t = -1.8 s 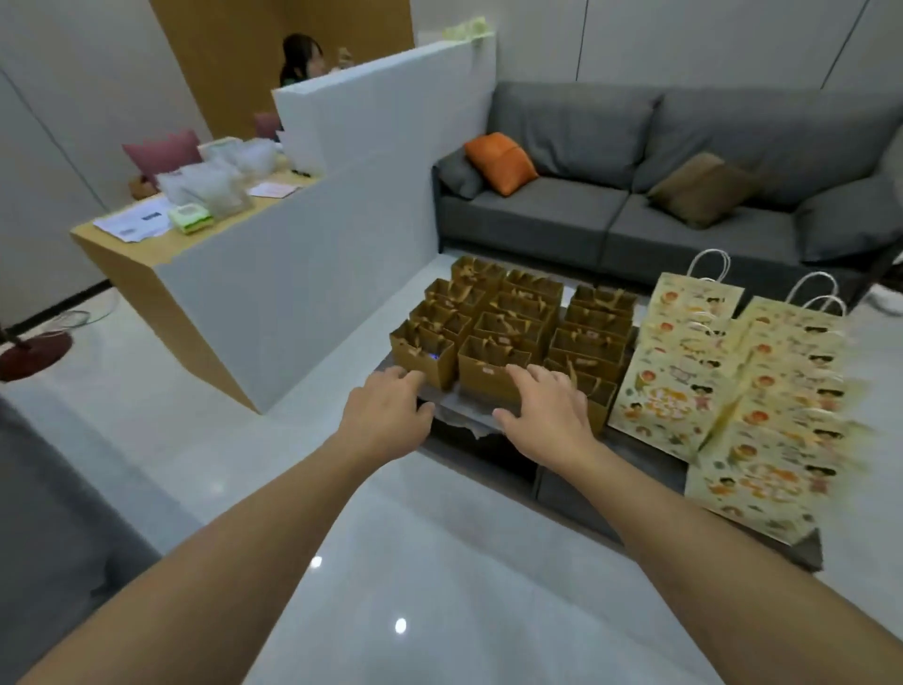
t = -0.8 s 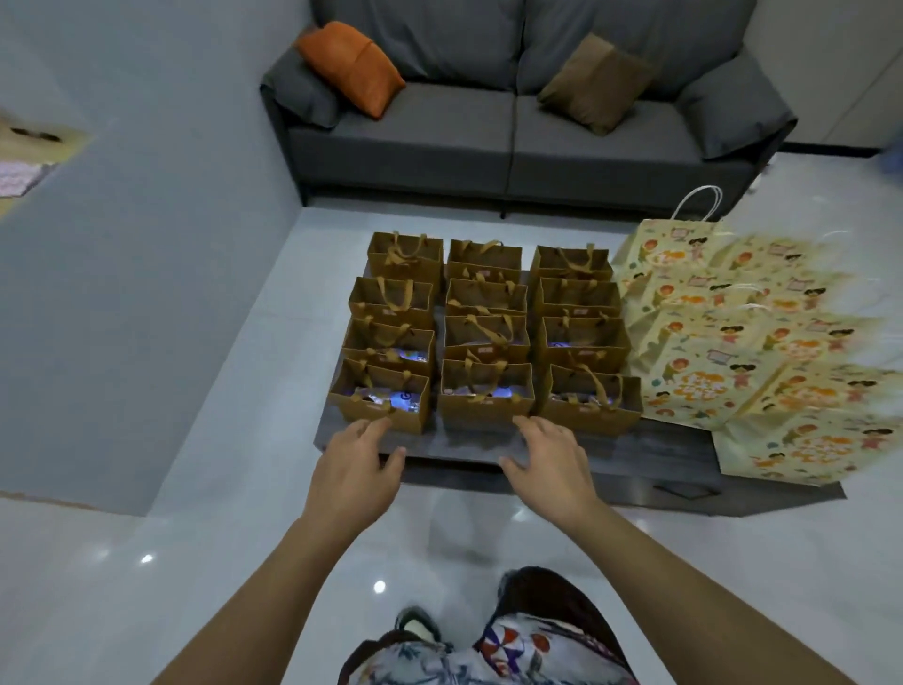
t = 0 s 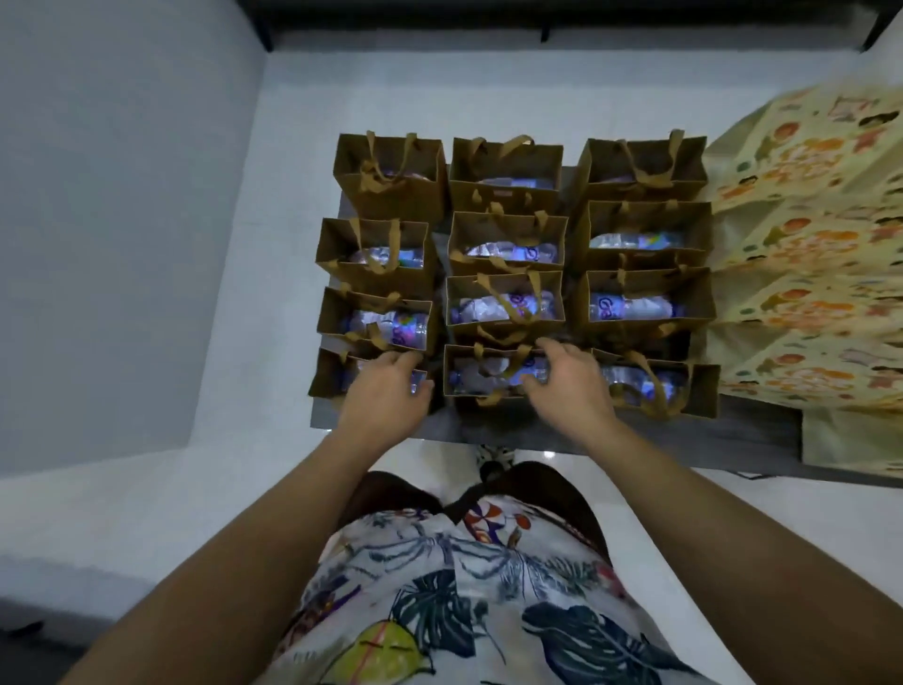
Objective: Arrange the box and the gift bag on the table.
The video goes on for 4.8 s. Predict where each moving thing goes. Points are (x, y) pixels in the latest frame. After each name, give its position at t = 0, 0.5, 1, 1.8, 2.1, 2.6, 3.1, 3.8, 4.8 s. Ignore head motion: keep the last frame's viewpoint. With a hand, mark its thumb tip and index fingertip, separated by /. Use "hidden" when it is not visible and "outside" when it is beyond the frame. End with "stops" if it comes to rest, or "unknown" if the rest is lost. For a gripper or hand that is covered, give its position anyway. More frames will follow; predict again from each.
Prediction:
brown paper gift bag with water bottle: (504, 305) (504, 305) (500, 296) (505, 308) (495, 312) (459, 290) (144, 308) (103, 126) (231, 193)
brown paper gift bag with water bottle: (391, 174) (391, 174) (391, 174) (391, 174) (391, 174) (391, 174) (391, 174) (391, 174) (374, 161)
left hand: (429, 380)/(419, 354) (476, 339)/(471, 320) (475, 321)/(471, 308) (485, 320)/(484, 304) (479, 305)/(478, 277) (451, 243)/(468, 198) outside/(15, 10) outside (186, 133)/(176, 153)
right hand: (525, 375)/(539, 343) (553, 339)/(534, 296) (526, 313)/(522, 305) (516, 334)/(528, 316) (514, 301)/(518, 299) (416, 195)/(449, 225) unknown

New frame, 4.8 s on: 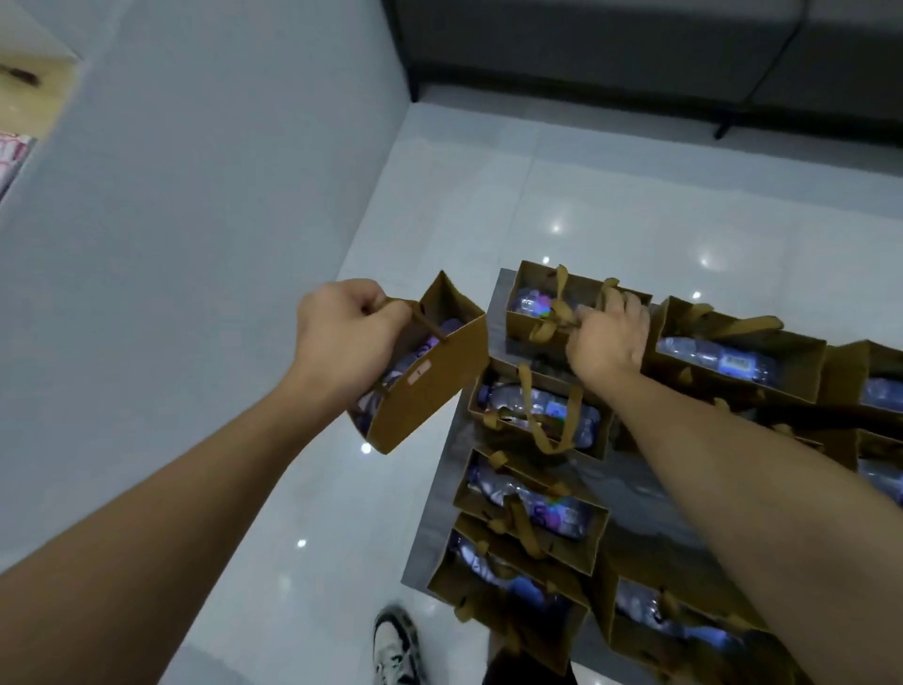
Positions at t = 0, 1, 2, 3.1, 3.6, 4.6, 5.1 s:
brown paper gift bag with water bottle: (419, 364) (293, 345) (580, 351) (593, 318) (584, 330) (561, 322) (561, 322)
brown paper gift bag with water bottle: (564, 306) (597, 474) (766, 589) (712, 544) stops
left hand: (397, 305)/(382, 334) (221, 204)/(200, 274) (713, 269)/(675, 308) (628, 268)/(618, 285) (607, 297)/(589, 304) (538, 365)/(544, 329) (454, 498)/(461, 447)
right hand: (578, 339)/(580, 323) (663, 243)/(699, 373) (838, 604)/(885, 674) (716, 521)/(733, 573) (699, 521)/(719, 576) (649, 508)/(675, 476) (523, 591)/(560, 546)

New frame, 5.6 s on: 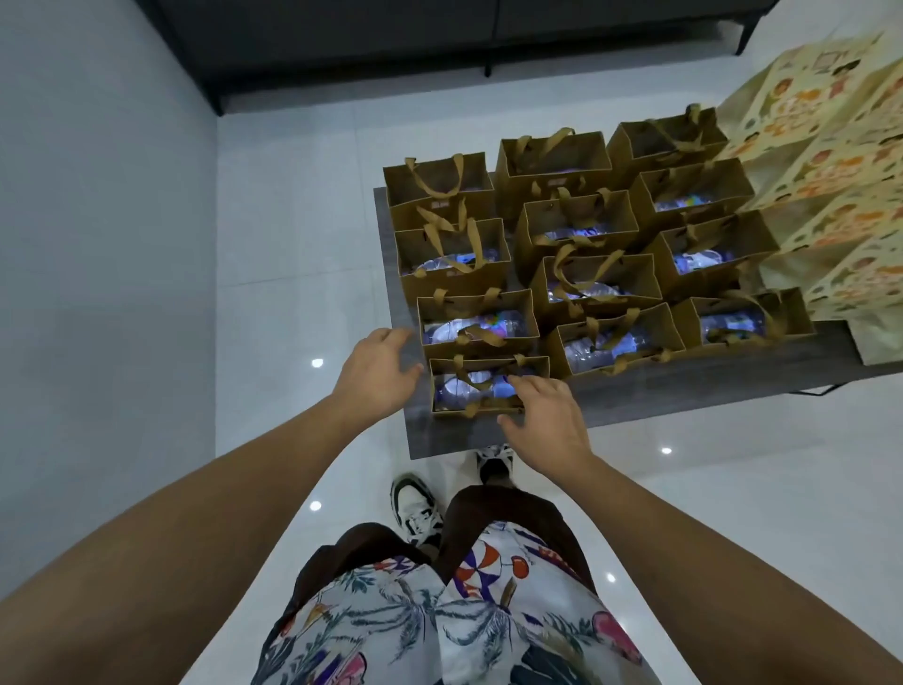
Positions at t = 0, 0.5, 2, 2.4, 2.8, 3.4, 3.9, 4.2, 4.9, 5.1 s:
left hand: (420, 358)/(411, 324) (447, 413)/(440, 384) (460, 412)/(470, 407) (459, 413)/(468, 411) (537, 373)/(544, 379) (724, 349)/(712, 359) (729, 350)/(718, 357) (749, 330)/(737, 337) (703, 280)/(695, 284) (700, 267)/(689, 271)
right hand: (501, 409)/(514, 370) (522, 427)/(519, 392) (509, 338)/(506, 333) (506, 330)/(503, 328) (603, 409)/(597, 392) (808, 361)/(798, 334) (766, 319)/(763, 331) (773, 315)/(772, 331) (737, 248)/(725, 256) (736, 258)/(717, 250)

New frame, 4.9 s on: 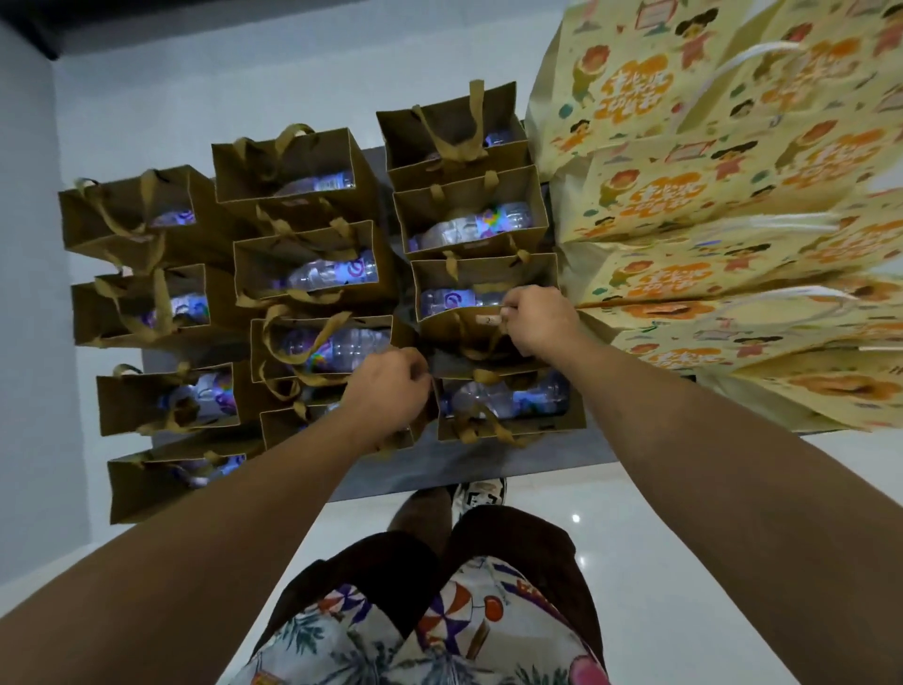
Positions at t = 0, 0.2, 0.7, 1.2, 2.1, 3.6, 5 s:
brown paper gift bag with water bottle: (480, 299) (476, 300) (480, 309) (467, 306) (298, 459) outside outside
brown paper gift bag with water bottle: (155, 306) (155, 306) (155, 306) (155, 306) (155, 306) (155, 306) (97, 312)
left hand: (424, 368)/(426, 366) (422, 348)/(424, 346) (407, 330)/(414, 329) (409, 320)/(415, 319) (91, 329)/(99, 321) outside outside
right hand: (506, 306)/(501, 311) (498, 324)/(487, 306) (503, 330)/(491, 287) (485, 307)/(484, 306) (248, 342)/(170, 274) (122, 379)/(128, 335) (130, 339)/(138, 340)

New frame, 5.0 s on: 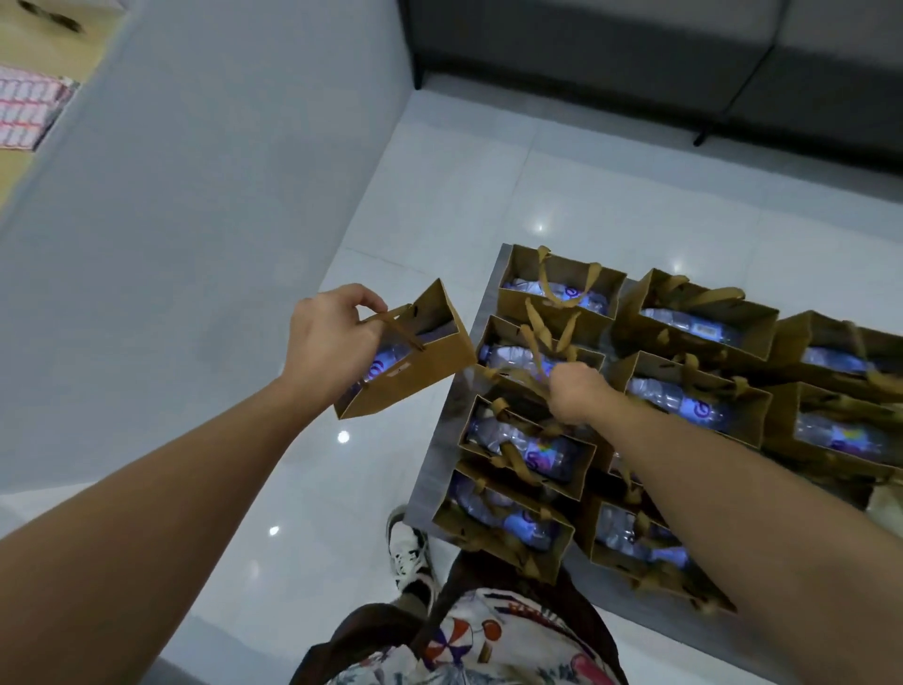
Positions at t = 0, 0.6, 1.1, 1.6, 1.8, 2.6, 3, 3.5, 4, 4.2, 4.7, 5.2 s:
brown paper gift bag with water bottle: (405, 353) (376, 343) (472, 361) (541, 364) (542, 360) (548, 378) (553, 372) (545, 362) stops
brown paper gift bag with water bottle: (536, 362) (549, 400) (661, 490) (706, 493) (696, 479) (641, 442) (633, 452) (629, 478) (665, 521) (672, 520) (644, 497) (646, 497)
left hand: (379, 311)/(388, 306) (356, 283)/(369, 283) (469, 307)/(485, 315) (551, 333)/(568, 349) (566, 329)/(585, 342) (528, 377)/(546, 385) (537, 364)/(556, 372) (520, 428)/(528, 418) (527, 499)/(539, 470) (526, 497)/(529, 479) (537, 460)/(551, 414) (548, 436)/(548, 438)
right hand: (556, 397)/(557, 399) (587, 331)/(604, 371) (797, 347)/(764, 428) (821, 431)/(835, 537) (800, 431)/(816, 524) (710, 426)/(718, 494) (696, 440)/(706, 507) (707, 469)/(710, 536) (759, 531)/(759, 603) (739, 526)/(760, 608) (721, 509)/(721, 576) (711, 501)/(734, 578)

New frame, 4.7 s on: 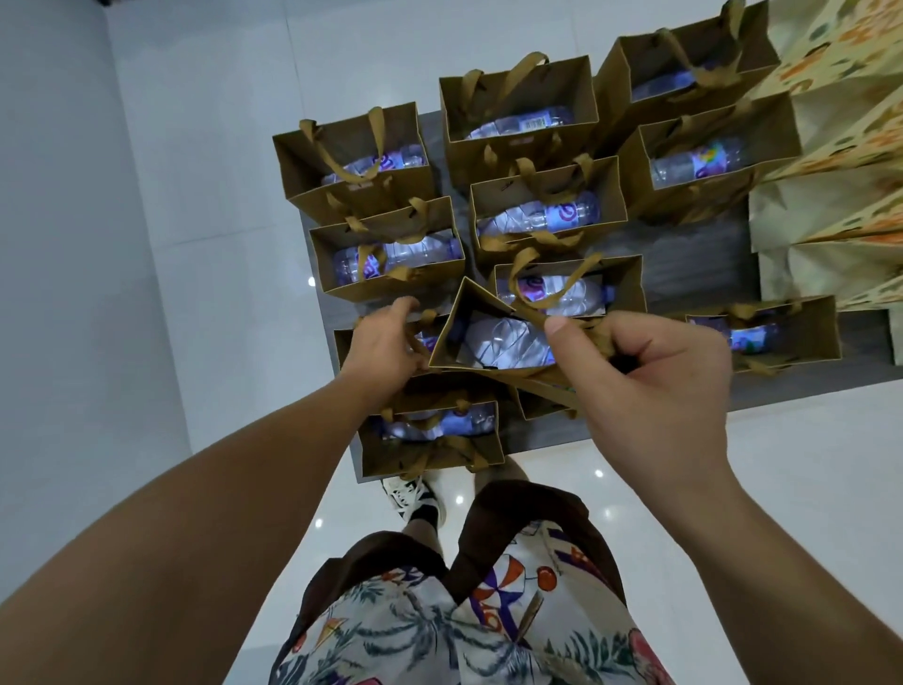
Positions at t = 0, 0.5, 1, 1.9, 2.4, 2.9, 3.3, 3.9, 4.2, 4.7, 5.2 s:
brown paper gift bag with water bottle: (511, 345) (507, 345) (523, 341) (403, 337) (419, 347) (412, 330) stops
brown paper gift bag with water bottle: (402, 346) (395, 356) (381, 370) (108, 490) (173, 501) (187, 483) (142, 494) (180, 478) (501, 482) outside outside
left hand: (427, 359)/(418, 305) (423, 330)/(424, 332) (390, 322)/(392, 348) (60, 432)/(41, 480) (139, 474)/(139, 512) (159, 456)/(158, 493) (107, 445)/(78, 496) (146, 327)/(173, 391) (607, 187)/(625, 286) outside (801, 40)/(749, 107)
right hand: (559, 319)/(587, 391) (547, 317)/(591, 392) (569, 310)/(618, 427) (284, 378)/(350, 419) (346, 369)/(376, 379) (355, 357)/(371, 364) (324, 368)/(335, 308) (209, 387)/(209, 346) (509, 356)/(512, 298) outside outside

